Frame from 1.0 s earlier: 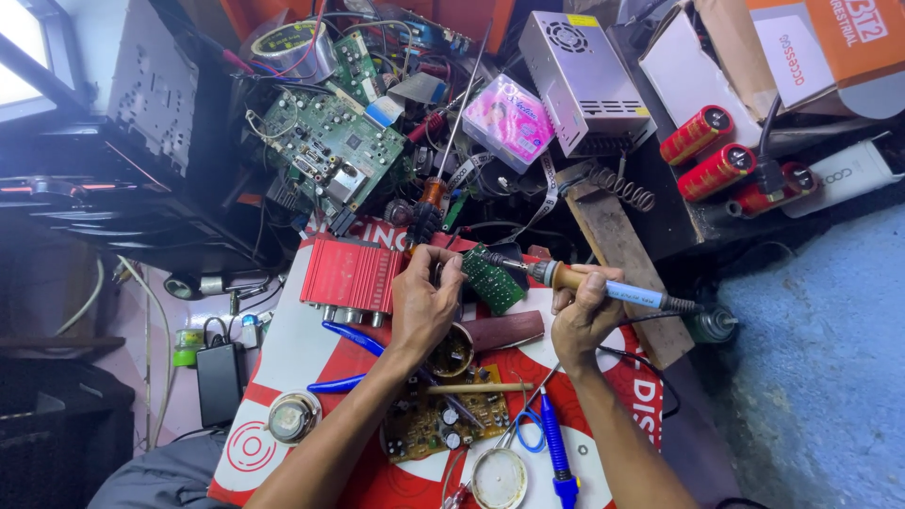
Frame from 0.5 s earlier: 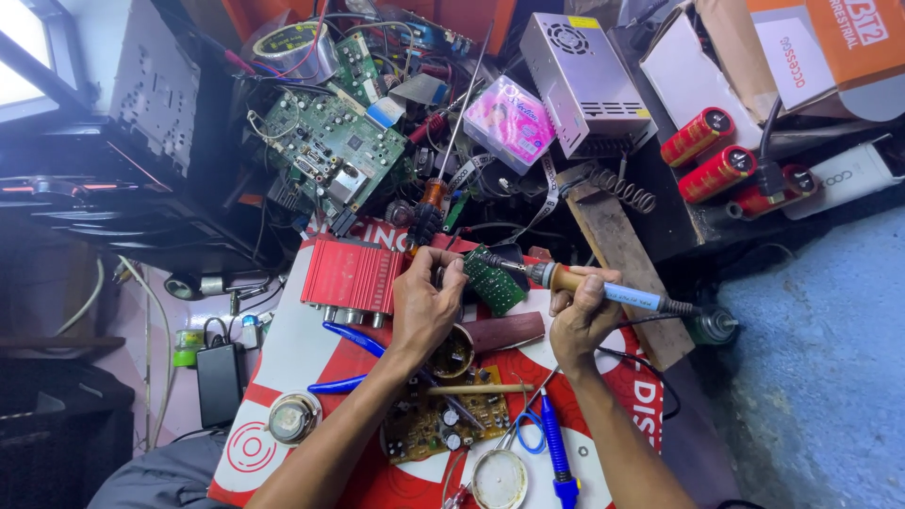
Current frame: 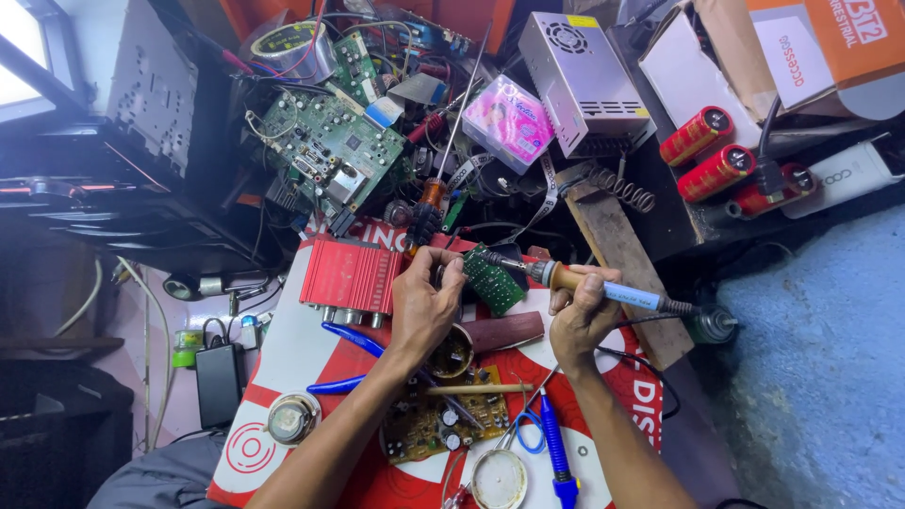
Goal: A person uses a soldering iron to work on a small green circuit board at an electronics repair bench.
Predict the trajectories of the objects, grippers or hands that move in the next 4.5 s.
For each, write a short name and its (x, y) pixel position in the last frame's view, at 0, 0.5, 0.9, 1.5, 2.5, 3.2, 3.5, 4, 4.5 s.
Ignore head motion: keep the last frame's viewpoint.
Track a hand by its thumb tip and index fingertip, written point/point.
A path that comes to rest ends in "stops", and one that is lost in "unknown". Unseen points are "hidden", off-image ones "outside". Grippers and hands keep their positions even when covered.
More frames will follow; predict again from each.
soldering iron with wooden and blue handle: (578, 281) (579, 280) (578, 280) (581, 280) (581, 263) stops
right hand: (595, 274)/(571, 270) (598, 274)/(574, 269) (599, 273)/(573, 268) (599, 272)/(574, 269) (609, 252)/(575, 260) (612, 246)/(580, 262) stops

